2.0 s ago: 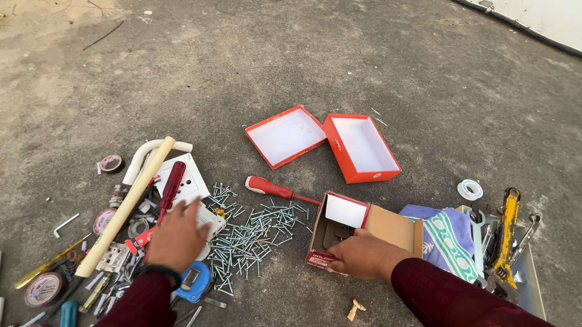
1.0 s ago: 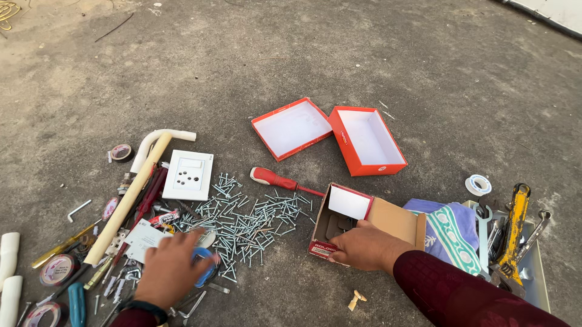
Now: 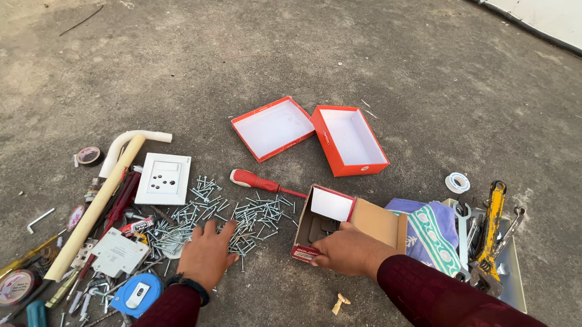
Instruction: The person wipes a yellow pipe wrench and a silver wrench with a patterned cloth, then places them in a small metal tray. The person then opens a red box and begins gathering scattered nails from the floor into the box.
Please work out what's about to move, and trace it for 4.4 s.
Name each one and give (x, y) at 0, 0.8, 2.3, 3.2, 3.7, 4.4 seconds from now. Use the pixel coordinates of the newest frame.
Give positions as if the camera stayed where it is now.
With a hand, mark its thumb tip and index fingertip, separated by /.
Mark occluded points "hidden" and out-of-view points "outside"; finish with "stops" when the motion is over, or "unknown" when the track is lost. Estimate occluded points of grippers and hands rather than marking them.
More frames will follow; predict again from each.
blue tape measure: (137, 294) (137, 294) (137, 294) (118, 296) (153, 286) (137, 291)
handful of silver screws: (221, 238) (222, 234) (306, 223) (315, 232) stops
left hand: (237, 261)/(234, 222) (220, 244)/(227, 232) (306, 220)/(312, 205) (172, 289)/(170, 285) (143, 264)/(134, 264) (197, 286)/(190, 262)

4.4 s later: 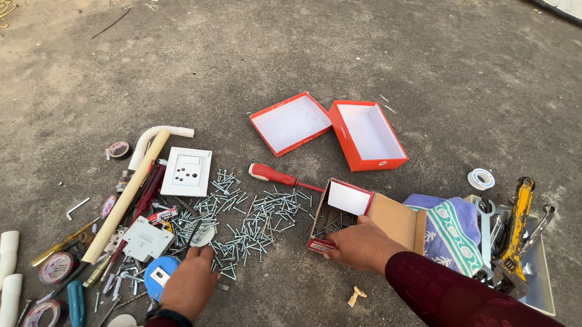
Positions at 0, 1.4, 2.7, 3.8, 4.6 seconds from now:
white circuit breaker: (146, 240) (146, 240) (146, 240) (131, 242) (133, 252)
handful of silver screws: (218, 261) (232, 243) (333, 225) hidden hidden
left hand: (217, 275)/(210, 252) (235, 250)/(236, 239) (235, 281)/(228, 254) (179, 269)/(166, 259) (213, 234)/(212, 223)
right hand: (327, 257)/(334, 254) (326, 259)/(333, 255) (325, 258)/(332, 255) (304, 227)/(304, 209) (287, 241)/(285, 222)

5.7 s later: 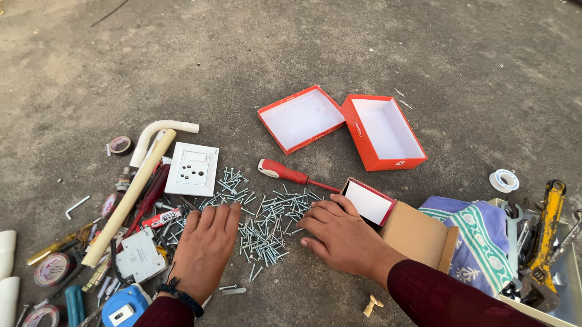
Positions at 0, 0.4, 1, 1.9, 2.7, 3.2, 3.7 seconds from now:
small red cardboard box with brown flap: (375, 218) (375, 218) (375, 218) (375, 218) (361, 225) (361, 227) (363, 229)
round white plastic lid: (198, 213) (194, 208) (140, 237) stops
handful of silver screws: (261, 242) (261, 242) (261, 242) (260, 243) (275, 241) (333, 209) (366, 202)
left hand: (215, 238)/(235, 199) (176, 224)/(189, 189) (170, 264)/(171, 264) (247, 264)/(248, 237) (258, 244)/(267, 236) (321, 210)/(325, 198) (350, 201)/(359, 188)
right hand: (303, 242)/(302, 229) (303, 242)/(301, 228) (303, 241)/(302, 228) (306, 238)/(302, 224) (385, 214)/(372, 175) (384, 211)/(365, 180) (386, 211)/(367, 180)

